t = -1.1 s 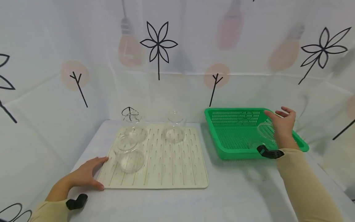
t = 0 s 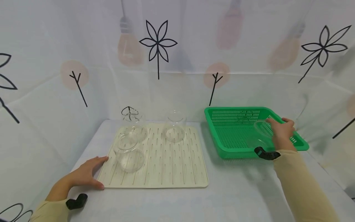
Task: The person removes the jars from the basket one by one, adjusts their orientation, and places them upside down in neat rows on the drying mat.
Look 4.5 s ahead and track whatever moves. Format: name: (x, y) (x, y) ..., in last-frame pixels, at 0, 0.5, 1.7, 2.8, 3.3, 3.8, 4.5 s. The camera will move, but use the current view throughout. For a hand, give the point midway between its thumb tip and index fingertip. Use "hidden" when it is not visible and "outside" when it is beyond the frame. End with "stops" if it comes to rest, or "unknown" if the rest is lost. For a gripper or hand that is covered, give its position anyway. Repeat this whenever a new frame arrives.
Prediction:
clear plastic jar: (261, 134) (232, 126) (224, 124) (223, 119) (222, 117) (220, 116) (214, 116)
left hand: (110, 173) (110, 173) (110, 173) (111, 173) (110, 174) (111, 171) (119, 153)
right hand: (281, 117) (252, 117) (235, 121) (231, 111) (229, 109) (225, 109) (219, 111)

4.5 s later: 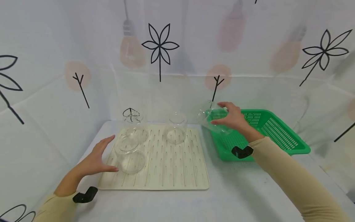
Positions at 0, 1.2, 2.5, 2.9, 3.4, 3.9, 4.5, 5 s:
clear plastic jar: (215, 118) (199, 122) (191, 127) (191, 126) (191, 125) (189, 123) stops
left hand: (121, 153) (164, 131) (182, 128) (180, 128) (178, 127) (178, 128) (181, 135) (179, 135)
right hand: (220, 113) (200, 121) (195, 123) (205, 117) (209, 123) (204, 128) (204, 122) (204, 121)

